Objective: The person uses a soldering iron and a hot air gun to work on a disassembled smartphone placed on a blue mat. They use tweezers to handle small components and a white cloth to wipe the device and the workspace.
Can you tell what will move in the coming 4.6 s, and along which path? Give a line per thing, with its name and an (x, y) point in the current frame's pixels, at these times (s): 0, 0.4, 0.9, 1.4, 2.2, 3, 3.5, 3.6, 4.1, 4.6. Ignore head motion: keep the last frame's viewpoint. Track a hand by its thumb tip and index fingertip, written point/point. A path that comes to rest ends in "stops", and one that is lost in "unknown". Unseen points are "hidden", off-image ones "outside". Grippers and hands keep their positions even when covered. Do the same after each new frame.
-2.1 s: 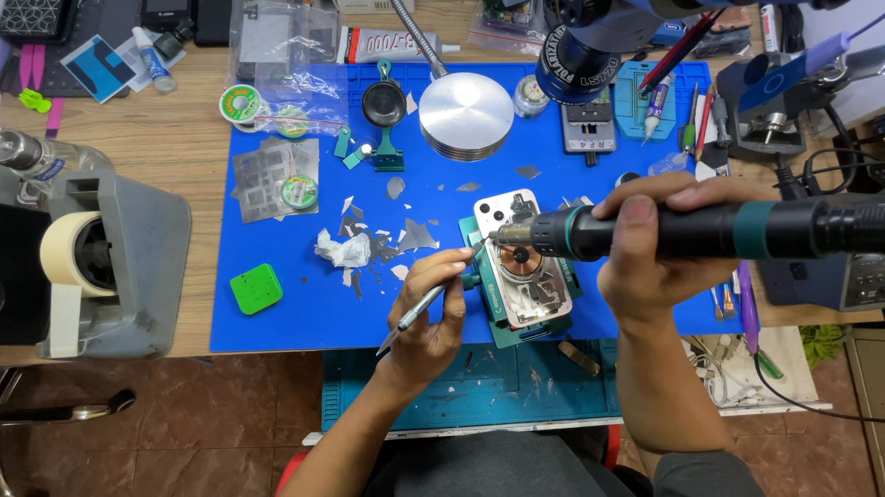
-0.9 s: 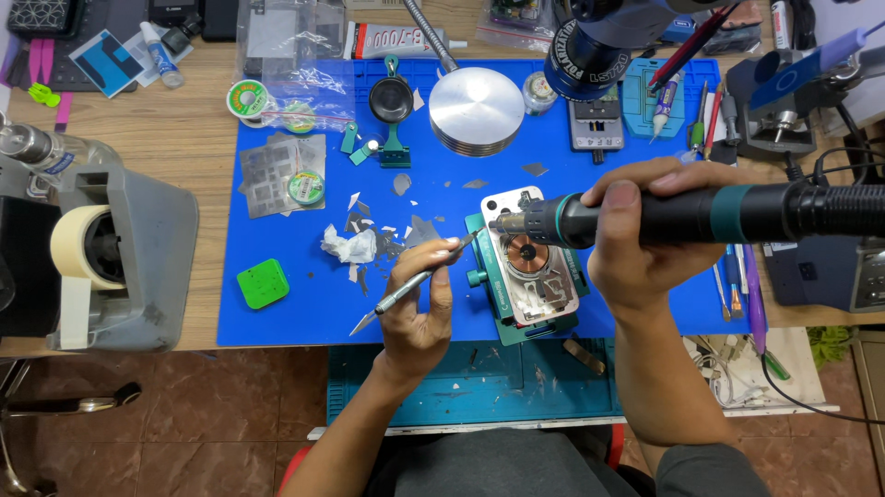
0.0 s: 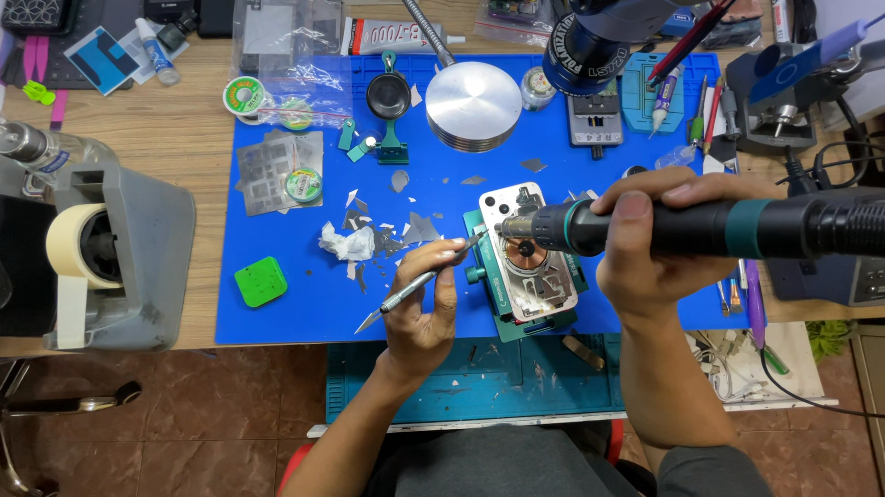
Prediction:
black and teal hot air gun: (691, 228) (684, 221) (694, 226) (673, 211) (686, 149) (708, 164) (707, 202) (703, 207) (681, 194) (679, 196)
right hand: (639, 188)/(691, 193) (627, 185)/(676, 190) (640, 185)/(691, 193) (613, 172)/(664, 179) (631, 116)/(673, 117) (657, 130)/(701, 132) (658, 161)/(710, 164) (648, 169)/(700, 173) (618, 159)/(670, 160) (618, 158)/(671, 161)

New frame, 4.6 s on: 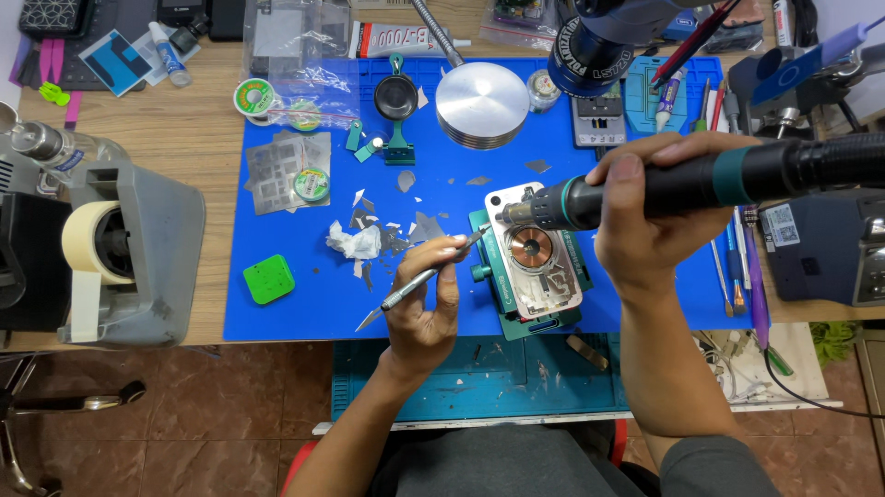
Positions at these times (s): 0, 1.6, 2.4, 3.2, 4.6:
black and teal hot air gun: (684, 185) outside outside outside outside
double-ended metal scalpel tool: (415, 283) (418, 290) (438, 326) (668, 272) (575, 311)
left hand: (451, 267)/(453, 254) (448, 276)/(450, 261) (464, 310)/(464, 291) (518, 320)/(475, 220) (533, 315)/(492, 240)
right hand: (623, 155)/(675, 157) outside outside (666, 272)/(642, 254) (560, 316)/(548, 268)

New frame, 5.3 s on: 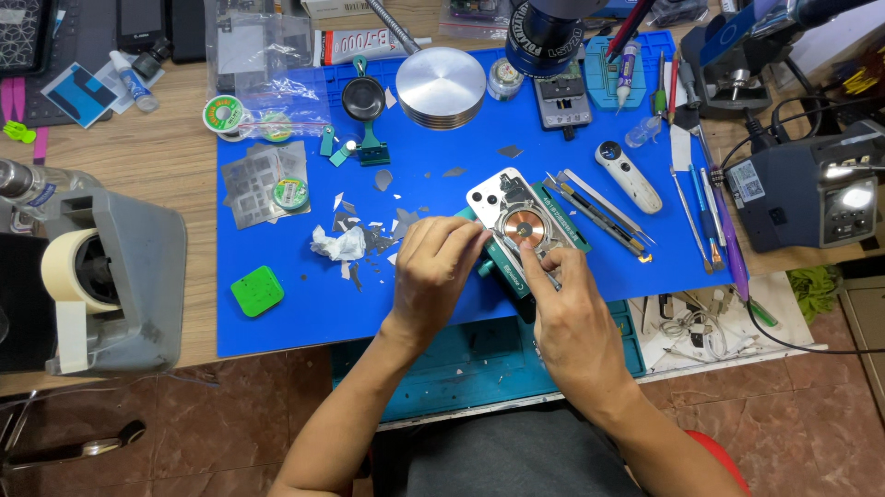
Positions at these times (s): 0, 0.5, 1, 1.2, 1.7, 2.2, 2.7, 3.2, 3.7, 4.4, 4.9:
double-ended metal scalpel tool: (553, 279) (555, 277) (555, 280) (553, 279) (583, 261) (565, 259) (549, 265) (562, 255) (602, 177) (591, 174) (591, 177)
left hand: (487, 230)/(483, 227) (477, 222)/(478, 227) (478, 220)/(479, 222) (480, 222)/(481, 220) (433, 208)/(443, 203) (459, 216)/(464, 210) (481, 217)/(483, 217) stops
right hand: (550, 289)/(525, 251) (552, 290)/(526, 250) (549, 286)/(526, 249) (549, 289)/(525, 250) (565, 269)/(544, 235) (557, 272)/(537, 245) (556, 282)/(529, 245) (570, 268)/(537, 233) (547, 193)/(539, 187) (546, 196)/(537, 193) (543, 198)/(534, 194)

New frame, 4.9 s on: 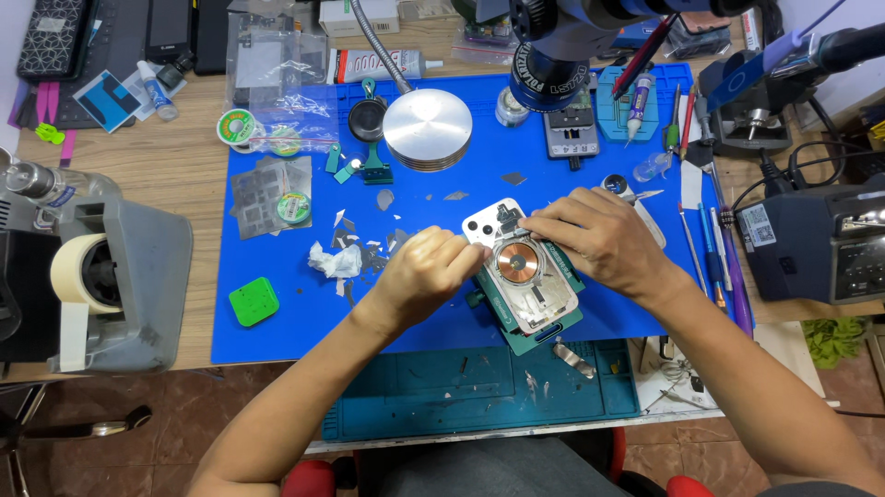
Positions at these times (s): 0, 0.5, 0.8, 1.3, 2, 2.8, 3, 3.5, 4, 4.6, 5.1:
double-ended metal scalpel tool: (588, 215) (620, 190) (641, 220) (588, 296) (620, 247) (613, 240) (611, 241) (603, 242) (596, 240) (590, 234) (607, 234)
disassembled white smartphone: (519, 264) (518, 264) (520, 264) (503, 273) (488, 272) stops
teal phone clamp holder: (519, 282) (519, 282) (519, 282) (502, 291) (484, 290) stops
left hand: (479, 247)/(472, 252) (476, 249)/(476, 249) (468, 277)/(457, 252) (445, 283)/(456, 259) (444, 228)/(462, 212) (454, 220)/(470, 213) (454, 221)/(471, 214) (457, 223)/(472, 214) (463, 211)/(471, 199) (503, 206)/(492, 212) (443, 180)/(452, 178)
right hand: (539, 232)/(529, 227) (568, 201)/(556, 199) (605, 211)/(599, 203) (569, 276)/(546, 297) (551, 230)/(542, 223) (561, 224)/(539, 218) (562, 225)/(540, 217) (549, 226)/(535, 215) (545, 225)/(535, 214) (539, 214)/(531, 204) (545, 219)/(535, 210)

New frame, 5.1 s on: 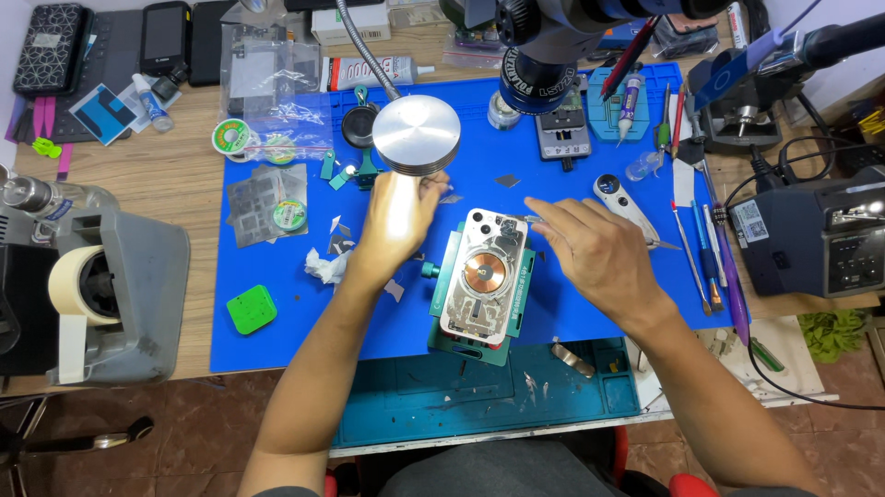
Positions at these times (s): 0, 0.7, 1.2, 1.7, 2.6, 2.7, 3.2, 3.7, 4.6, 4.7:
double-ended metal scalpel tool: (599, 233) (592, 231) (592, 229) (587, 231) (582, 232) (592, 235) (596, 231) (595, 225) (568, 232) (572, 232)
left hand: (437, 183)/(445, 181) (447, 205)/(464, 189) (449, 206)/(466, 191) (472, 202)/(480, 195) (456, 202)/(460, 199) (414, 199)/(423, 194) (434, 211)/(437, 207) (450, 222)/(458, 216) (522, 342)/(433, 275) (517, 339)/(434, 273)

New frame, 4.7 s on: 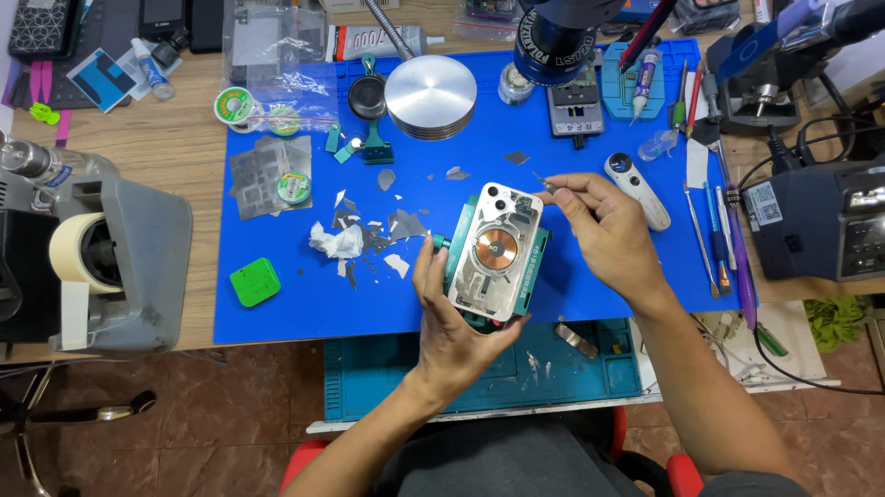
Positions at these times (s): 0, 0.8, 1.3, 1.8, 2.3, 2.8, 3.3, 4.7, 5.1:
double-ended metal scalpel tool: (584, 207) (621, 252) (588, 242) (576, 337) (669, 271) (702, 231) hidden hidden hidden
disassembled white smartphone: (496, 251) (501, 250) (497, 252) (497, 252) (496, 248) (498, 248) (492, 245) (413, 247) (419, 245)
teal phone clamp holder: (495, 268) (493, 262) (487, 265) (487, 265) (488, 259) (491, 258) (486, 256) (415, 260) (420, 258)
utility knife and tweezers bunch: hidden (595, 216) (595, 216) (595, 216) (595, 216) (595, 216) (603, 236) (680, 225) (680, 225)
small white card: (697, 163) (697, 163) (697, 163) (697, 163) (697, 163) (697, 163) (697, 163) (702, 122) (732, 108)
left hand: (523, 315)/(442, 245) (473, 324)/(450, 193) (352, 244)/(353, 223) (458, 343)/(404, 235) (485, 308)/(426, 210) (493, 300)/(431, 205) (490, 296)/(406, 201) (419, 303)/(306, 213) (427, 304)/(310, 209)
right hand: (562, 188)/(549, 180) (604, 237)/(592, 231) (567, 242)/(575, 236) (554, 335)/(556, 331) (655, 272)/(658, 245) (685, 219)/(697, 209) (602, 248)/(617, 230) (685, 150)/(716, 135) (745, 145)/(761, 118)

